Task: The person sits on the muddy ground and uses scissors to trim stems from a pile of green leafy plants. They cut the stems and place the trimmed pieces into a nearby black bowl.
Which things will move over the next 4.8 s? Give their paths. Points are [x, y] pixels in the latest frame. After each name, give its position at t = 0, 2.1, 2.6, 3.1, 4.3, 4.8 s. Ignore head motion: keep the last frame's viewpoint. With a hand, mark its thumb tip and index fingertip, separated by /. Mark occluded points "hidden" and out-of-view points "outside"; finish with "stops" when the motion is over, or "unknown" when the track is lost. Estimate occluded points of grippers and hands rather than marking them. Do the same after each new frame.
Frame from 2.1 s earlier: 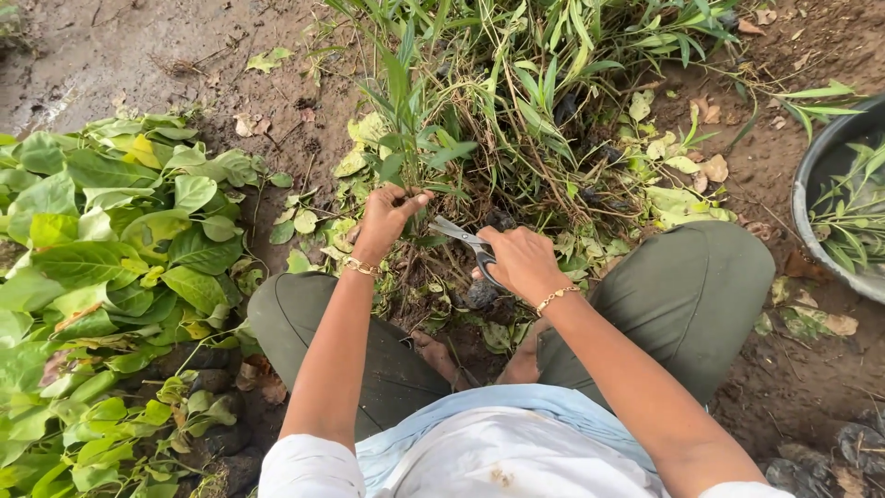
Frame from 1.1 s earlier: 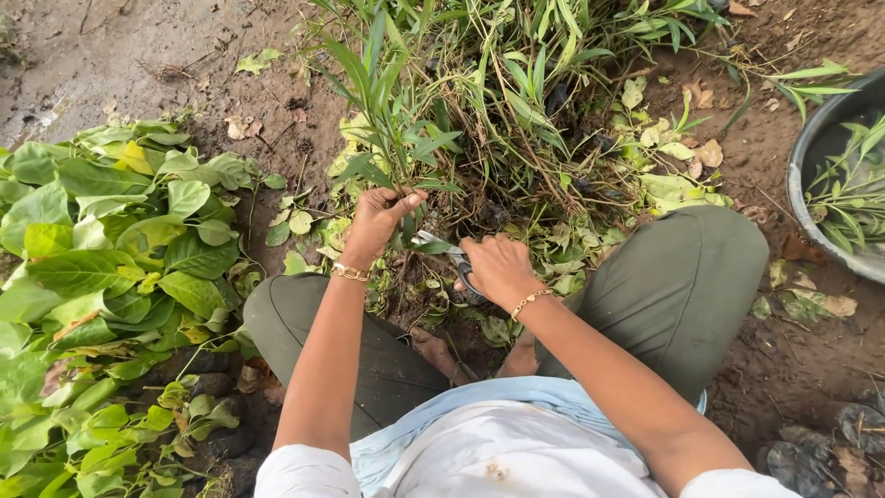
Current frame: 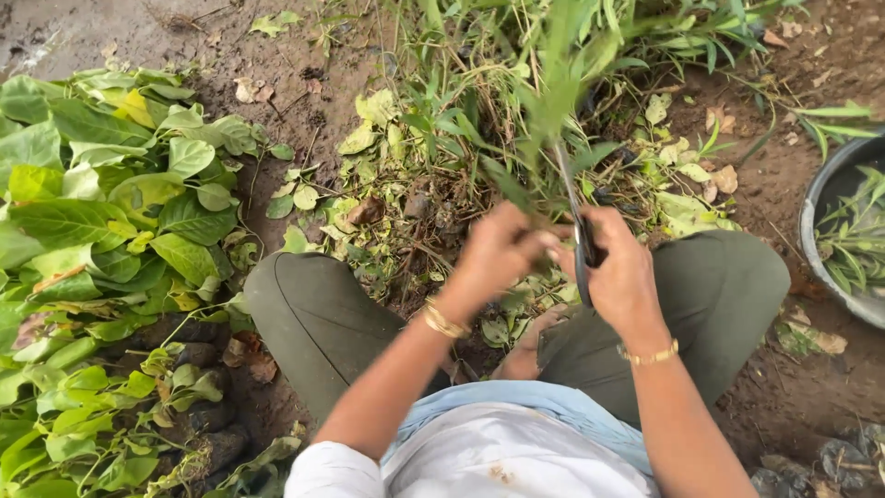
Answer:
black-handled scissors: [577, 228] hidden hidden [726, 231] hidden hidden
trimmed plant with muddy root ball: hidden [380, 218] outside hidden hidden hidden
trimmed plant with muddy root ball: [418, 206] [418, 206] [418, 206] [418, 206] [226, 166] [213, 474]
left hand: [543, 234]/[538, 228] [342, 227]/[340, 216] outside outside [158, 181]/[172, 188] [170, 494]/outside
right hand: [556, 252]/[580, 217] [670, 181]/[671, 189] unknown

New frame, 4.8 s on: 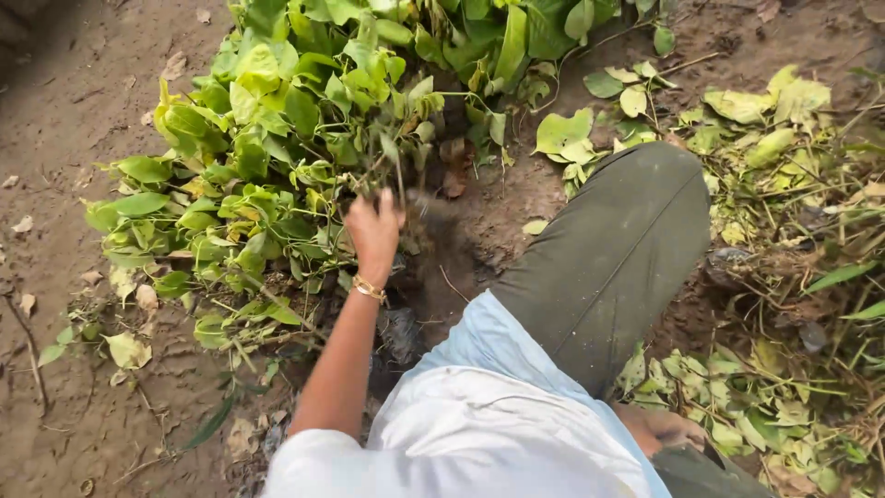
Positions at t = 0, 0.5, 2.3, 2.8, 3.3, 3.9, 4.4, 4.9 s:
thin stem with small black root plug: hidden hidden hidden hidden hidden outside [835, 309] [850, 293]
left hand: [385, 193]/[390, 210] [372, 206]/[378, 221] [423, 121]/[418, 124] [459, 111]/[437, 88] outside/[871, 302] outside [836, 218]/[818, 212] [816, 196]/[802, 179]

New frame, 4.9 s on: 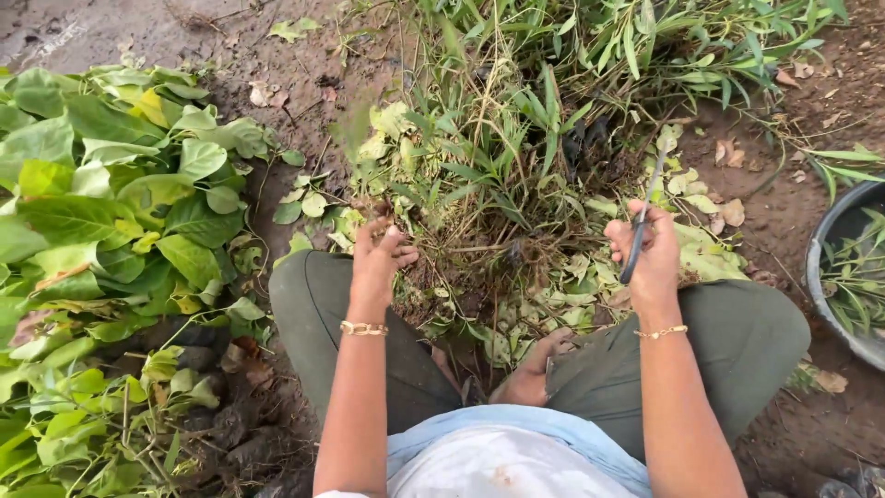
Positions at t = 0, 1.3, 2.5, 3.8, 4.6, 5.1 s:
black-handled scissors: [642, 225] [553, 260] [486, 298] hidden [700, 234] [686, 238]
thin stem with small black root plug: [473, 250] [471, 240] [479, 249] [484, 264] [163, 351] [264, 422]
left hand: [392, 230]/[385, 223] [420, 218]/[420, 216] [419, 226]/[422, 219] [459, 257]/[463, 257] [128, 327]/[95, 320] [286, 419]/[265, 418]
right hand: [612, 221]/[634, 206] [547, 270]/[535, 255] [489, 285]/[472, 306] unknown

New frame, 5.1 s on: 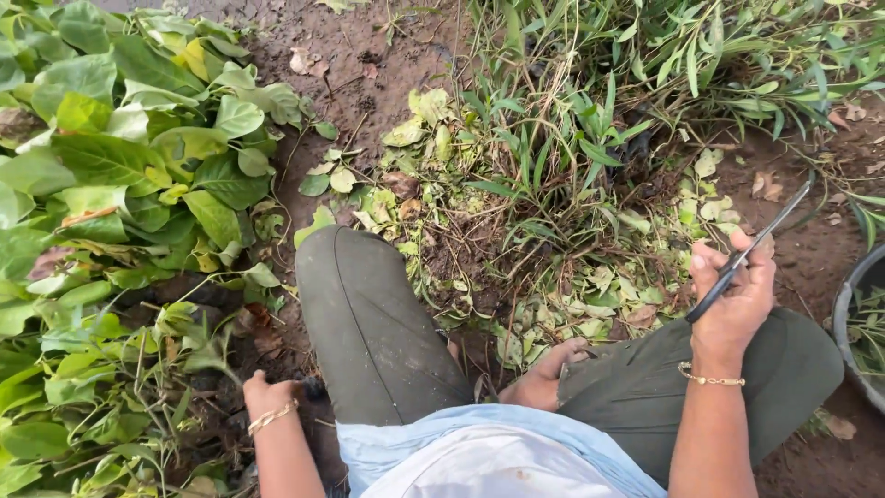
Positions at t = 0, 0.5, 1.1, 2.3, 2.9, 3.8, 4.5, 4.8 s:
black-handled scissors: [741, 256] [720, 257] [665, 246] [527, 344] [776, 242] [536, 288] [546, 283] [705, 234]
bunch of green leafy shoots: hidden hidden hidden hidden hidden [417, 201] [416, 197] [327, 186]
left hand: [291, 386]/[270, 382] [344, 229]/[327, 228] [402, 181]/[411, 181] [413, 237]/[415, 225] [556, 243]/[556, 249] [485, 214]/[485, 217] [481, 219]/[485, 224] [409, 190]/[412, 184]
right hand: [696, 265]/[738, 241] [679, 265]/[716, 237] [631, 261]/[652, 232] [550, 342]/[502, 348] [844, 252]/[773, 210] [543, 272]/[518, 294] [556, 268]/[533, 285] [754, 246]/[668, 216]

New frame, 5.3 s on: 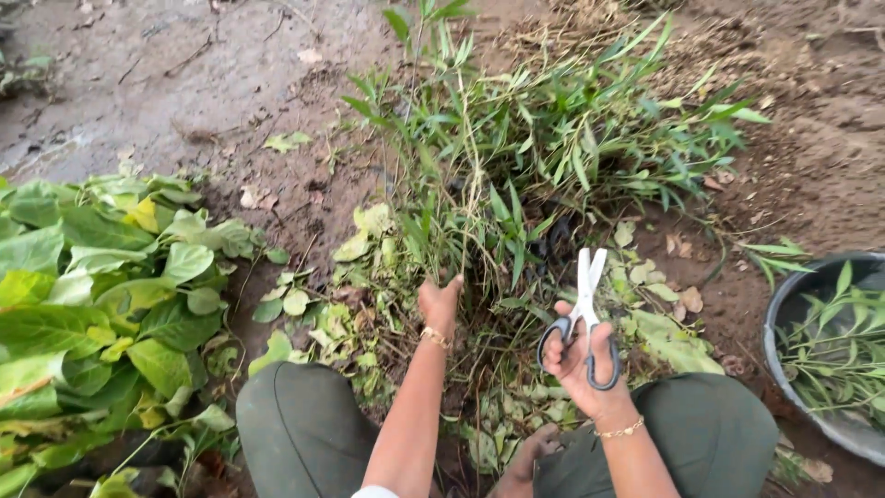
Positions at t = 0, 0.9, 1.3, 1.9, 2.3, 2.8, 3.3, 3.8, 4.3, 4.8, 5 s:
black-handled scissors: [582, 315] [591, 319] [590, 320] [598, 338] [570, 339] [554, 348] [525, 355] [407, 321] [392, 292] stops
long leafy stem with roots: [454, 263] [336, 405] [270, 478] outside outside hidden hidden hidden hidden hidden hidden
bunch of green leafy shoots: [430, 246] [277, 416] outside outside [103, 412] [382, 130] [307, 220] [276, 233] [283, 235] [287, 231] [290, 231]
left hand: [460, 280]/[445, 281] [326, 481]/[342, 431] unknown
right hand: [610, 328]/[561, 308] [596, 335]/[568, 305] [596, 330]/[567, 305] [602, 352]/[577, 319] [572, 361]/[545, 331] [560, 365]/[530, 345] [526, 376]/[500, 353] [411, 314]/[391, 330] [391, 274]/[375, 299] [392, 269]/[376, 297] [398, 275]/[383, 299]

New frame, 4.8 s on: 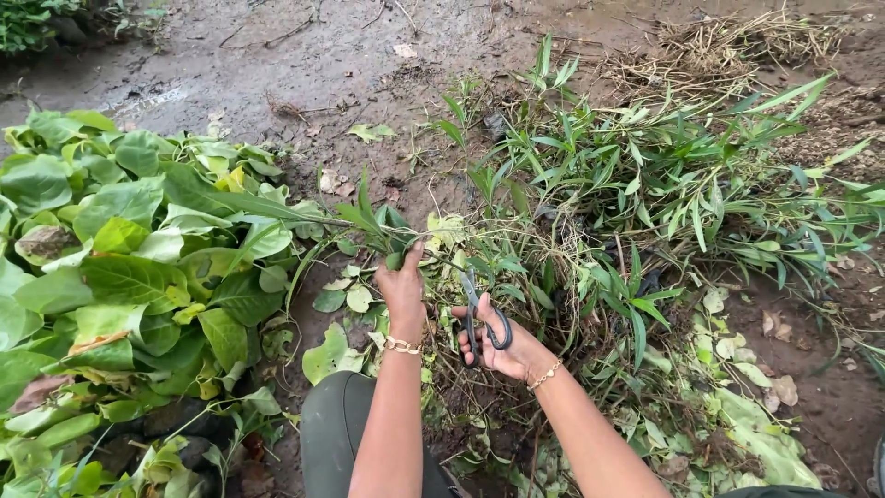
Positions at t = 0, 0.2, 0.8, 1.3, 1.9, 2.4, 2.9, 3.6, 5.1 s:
black-handled scissors: [476, 307] [479, 307] [551, 400] [524, 401] [472, 316] [471, 309] [554, 339] [738, 421] outside
bunch of green leafy shoots: [380, 227] [381, 227] [414, 147] [400, 184] [396, 216] [405, 211] [434, 207] [428, 287] outside
left hand: [417, 244]/[415, 258] [417, 244]/[414, 254] [435, 195]/[430, 195] [434, 233]/[432, 236] [427, 258]/[426, 261] [437, 256]/[436, 256] [457, 278]/[455, 269] [437, 382]/[437, 367] [661, 439]/[665, 416]
right hand: [484, 290]/[454, 312] [488, 296]/[460, 316] [567, 410]/[524, 406] [544, 403]/[497, 405] [478, 295]/[454, 321] [478, 288]/[454, 312] [541, 327]/[535, 310] [656, 437]/[673, 381] outside

